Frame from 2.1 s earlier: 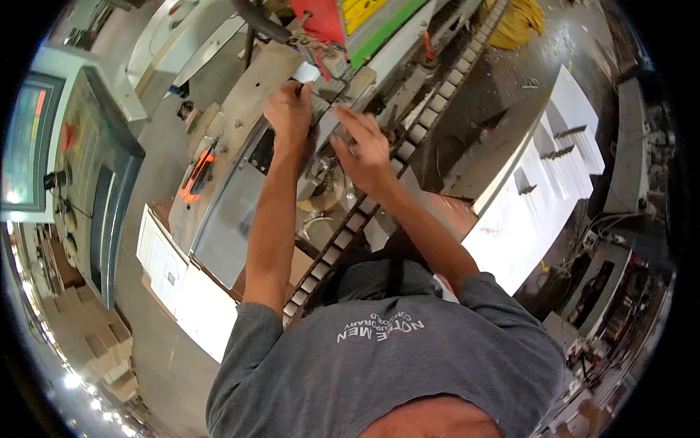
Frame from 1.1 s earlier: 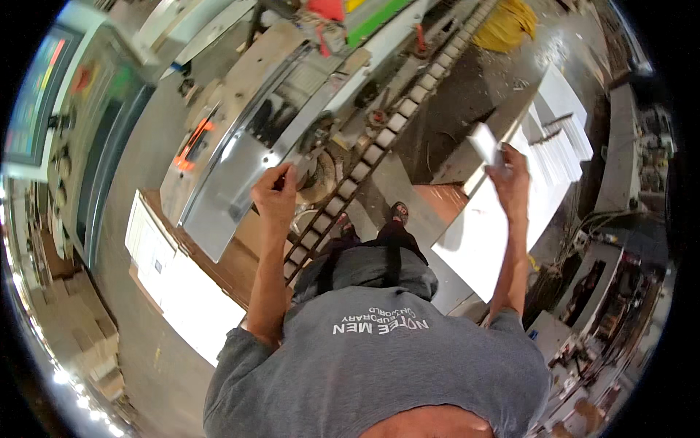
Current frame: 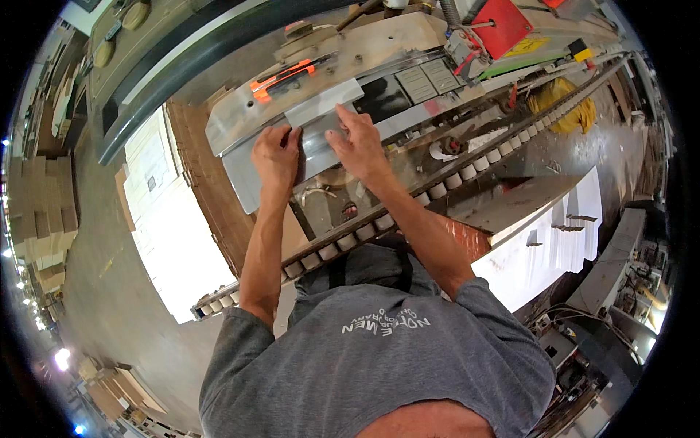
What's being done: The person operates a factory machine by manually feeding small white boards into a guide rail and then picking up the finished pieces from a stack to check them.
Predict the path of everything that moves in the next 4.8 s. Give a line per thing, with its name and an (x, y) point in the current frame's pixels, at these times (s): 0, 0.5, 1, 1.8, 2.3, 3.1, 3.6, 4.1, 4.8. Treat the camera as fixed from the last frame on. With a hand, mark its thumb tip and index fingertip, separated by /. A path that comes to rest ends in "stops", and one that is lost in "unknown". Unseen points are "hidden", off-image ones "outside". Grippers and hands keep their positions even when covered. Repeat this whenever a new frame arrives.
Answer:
small white board: (324, 103) (380, 76) (423, 58) hidden hidden hidden hidden hidden hidden
small white board: hidden hidden hidden (532, 250) (420, 144) (324, 103) (383, 76) (426, 57) hidden
left hand: (296, 131)/(287, 129) (353, 100)/(344, 99) (417, 73)/(404, 72) (370, 125)/(365, 123) (333, 151)/(329, 149) (298, 129)/(287, 125) (356, 97)/(348, 98) (422, 69)/(411, 71) (403, 135)/(404, 130)
right hand: (329, 135)/(341, 110) (376, 102)/(390, 78) (430, 106)/(438, 87) (527, 260)/(536, 255) (431, 165)/(431, 135) (329, 133)/(336, 109) (378, 104)/(390, 80) (436, 105)/(448, 83) (524, 263)/(538, 253)

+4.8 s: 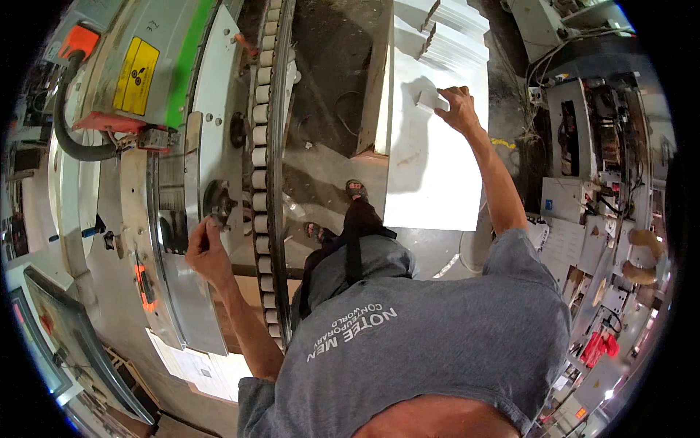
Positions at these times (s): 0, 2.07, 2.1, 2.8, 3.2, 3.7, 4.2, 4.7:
small white board: (433, 101) (158, 182) (158, 178) hidden hidden hidden hidden hidden
small white board: hidden hidden hidden (435, 104) (406, 103) (190, 284) (174, 279) (166, 254)
left hand: (208, 223)/(206, 218) (171, 209)/(170, 216) (171, 204)/(170, 212) (207, 223)/(198, 217) (233, 245)/(225, 239) (213, 309)/(209, 307) (189, 305)/(184, 308) (181, 281)/(181, 285)
right hand: (440, 112)/(440, 90) (175, 195)/(162, 176) (173, 192)/(162, 172) (429, 123)/(433, 99) (411, 116)/(411, 94) (197, 268)/(180, 272) (194, 286)/(177, 269) (186, 268)/(170, 244)

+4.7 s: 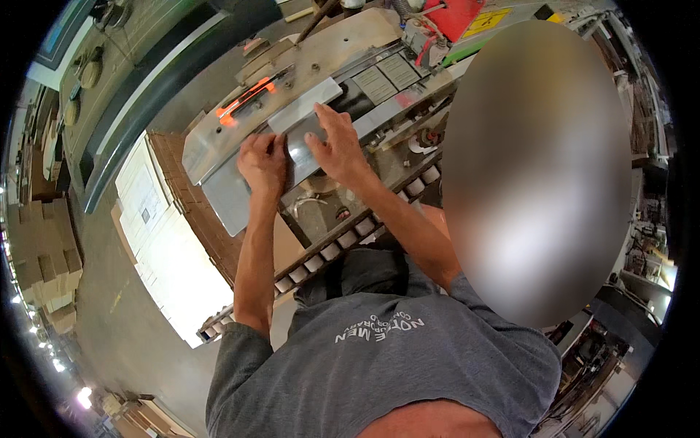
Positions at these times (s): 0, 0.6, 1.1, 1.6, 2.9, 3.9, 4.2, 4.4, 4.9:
small white board: (304, 106) (380, 60) hidden hidden hidden hidden hidden hidden hidden
small white board: hidden hidden hidden (570, 215) (296, 113) (387, 55) hidden hidden hidden
left hand: (280, 137)/(275, 139) (367, 76)/(359, 80) (375, 99)/(370, 93) (377, 147)/(375, 142) (272, 144)/(264, 144) (383, 71)/(373, 71) (370, 70)/(360, 67) (353, 103)/(347, 99) (352, 136)/(349, 134)
right hand: (310, 136)/(321, 106) (383, 90)/(394, 64) (528, 212)/(540, 201) (570, 225)/(579, 217) (304, 144)/(312, 116) (403, 98)/(406, 76) (499, 208)/(507, 195) (547, 225)/(559, 217) (567, 218)/(577, 209)

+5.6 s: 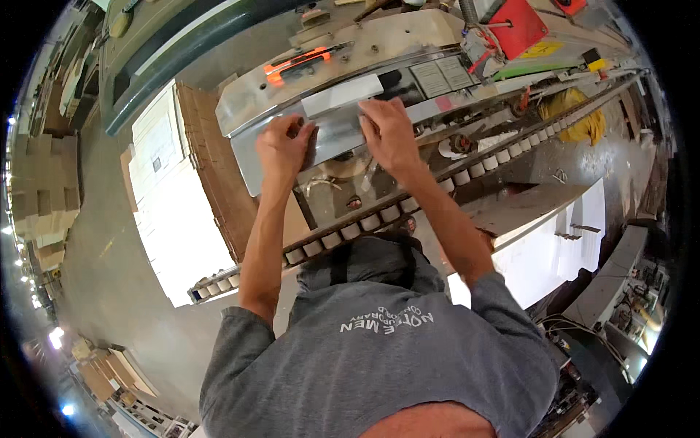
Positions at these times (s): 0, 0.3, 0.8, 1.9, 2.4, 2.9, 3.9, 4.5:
small white board: (341, 95) (339, 88) (377, 72) hidden hidden hidden hidden hidden
small white board: hidden hidden hidden hidden (576, 248) (393, 125) (350, 83) (424, 57)
left hand: (307, 125)/(298, 118) (312, 113)/(301, 111) (349, 95)/(339, 93) (415, 89)/(411, 83) (416, 140)/(413, 133) (351, 150)/(347, 143) (322, 106)/(313, 105) (402, 74)/(392, 74)
right hand: (361, 116)/(358, 98) (346, 123)/(353, 99) (367, 106)/(385, 80) (546, 235)/(560, 228) (566, 253)/(577, 250) (407, 144)/(406, 117) (347, 116)/(360, 89) (418, 80)/(433, 61)

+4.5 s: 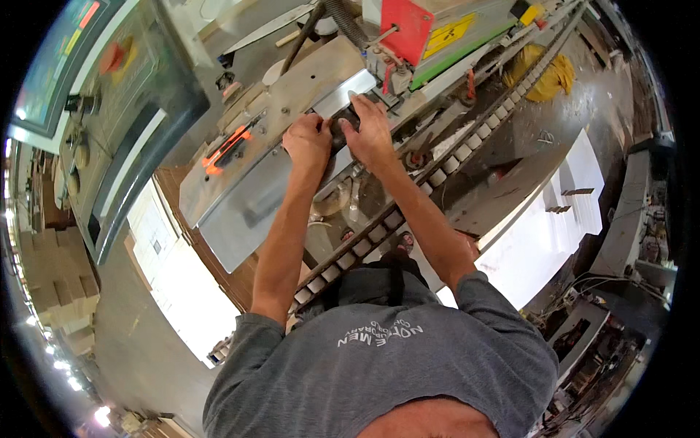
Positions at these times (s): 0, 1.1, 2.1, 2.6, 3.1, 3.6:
small white board: hidden (565, 218) (283, 163) (288, 140) (344, 93) hidden
left hand: (328, 120)/(320, 123) (349, 185)/(347, 183) (257, 194)/(248, 190) (270, 170)/(264, 171) (326, 119)/(320, 121) (330, 110)/(322, 119)
right hand: (345, 121)/(354, 94) (558, 220)/(566, 214) (293, 191)/(294, 170) (292, 172)/(297, 144) (343, 120)/(351, 100) (520, 194)/(578, 142)

